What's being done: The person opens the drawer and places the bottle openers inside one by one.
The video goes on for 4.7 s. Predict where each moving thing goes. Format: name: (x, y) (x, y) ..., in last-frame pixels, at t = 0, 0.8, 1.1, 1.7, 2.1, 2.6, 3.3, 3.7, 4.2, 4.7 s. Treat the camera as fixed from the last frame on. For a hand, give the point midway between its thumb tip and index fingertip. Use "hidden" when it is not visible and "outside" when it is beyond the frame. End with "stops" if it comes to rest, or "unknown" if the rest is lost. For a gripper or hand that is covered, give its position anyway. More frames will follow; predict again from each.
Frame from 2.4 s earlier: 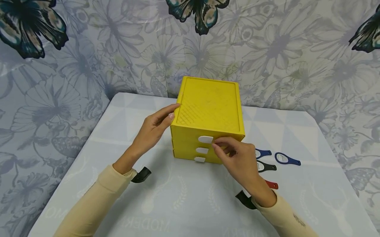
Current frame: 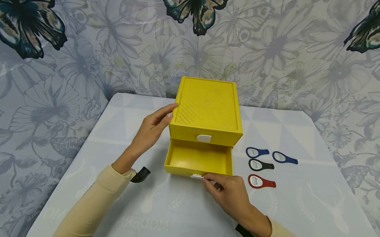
yellow middle drawer: (199, 161) (198, 171) stops
right hand: (202, 183) (198, 206) (198, 208) (204, 209) (213, 202) (233, 181) (253, 173) (261, 176) (262, 182) (260, 184)

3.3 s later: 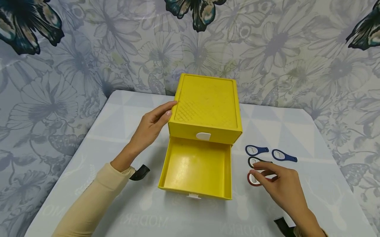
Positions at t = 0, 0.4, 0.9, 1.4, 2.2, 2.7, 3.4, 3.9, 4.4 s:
red bottle opener: (256, 179) (256, 179) (256, 179) (263, 179) (260, 178) (260, 173) (253, 165) (231, 163) (213, 161)
right hand: (252, 171) (260, 174) (261, 180) (259, 182) (258, 180) (259, 175) (254, 168) (232, 166) (213, 163)

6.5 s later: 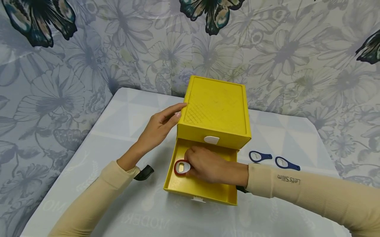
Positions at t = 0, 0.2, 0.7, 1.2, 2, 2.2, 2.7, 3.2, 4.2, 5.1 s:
right hand: (188, 171) (186, 169) (186, 167) (200, 170) (235, 164) (247, 161) (263, 156) (265, 163) (259, 174) (260, 173)

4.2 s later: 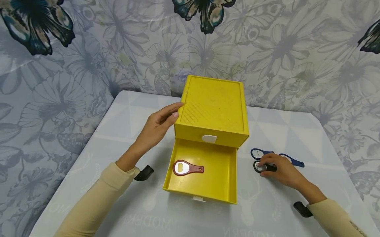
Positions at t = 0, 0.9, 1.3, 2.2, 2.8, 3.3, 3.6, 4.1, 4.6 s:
black bottle opener: (265, 167) (265, 165) (264, 162) (257, 161) (242, 164) (227, 166) (219, 170) (210, 172) (210, 178)
right hand: (261, 173) (261, 171) (260, 168) (253, 171) (240, 174) (224, 177) (217, 181) (209, 182) (208, 189)

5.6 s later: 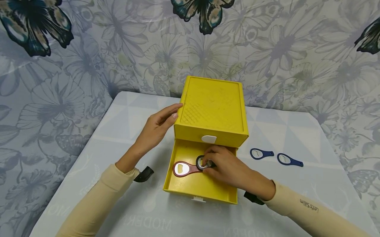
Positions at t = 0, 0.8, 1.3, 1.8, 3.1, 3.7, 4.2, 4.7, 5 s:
yellow middle drawer: (202, 171) (202, 171) (202, 171) (202, 171) (203, 171) (205, 163) (205, 156) (205, 153) (205, 151)
right hand: (203, 171) (207, 173) (217, 196) (216, 217) (204, 206) (207, 184) (208, 170) (208, 160) (208, 157)

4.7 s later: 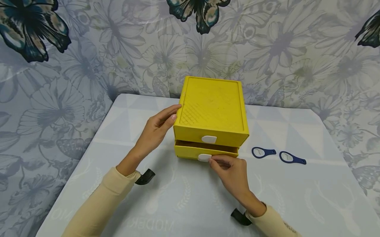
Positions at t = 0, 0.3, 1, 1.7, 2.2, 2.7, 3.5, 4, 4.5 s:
yellow bottom drawer: hidden (203, 159) (203, 159) (203, 159) (202, 158) (202, 159) (203, 163) (202, 168) (202, 172)
right hand: (208, 161) (209, 157) (209, 154) (209, 163) (207, 161) (207, 161) (206, 174) (206, 186) (205, 195)

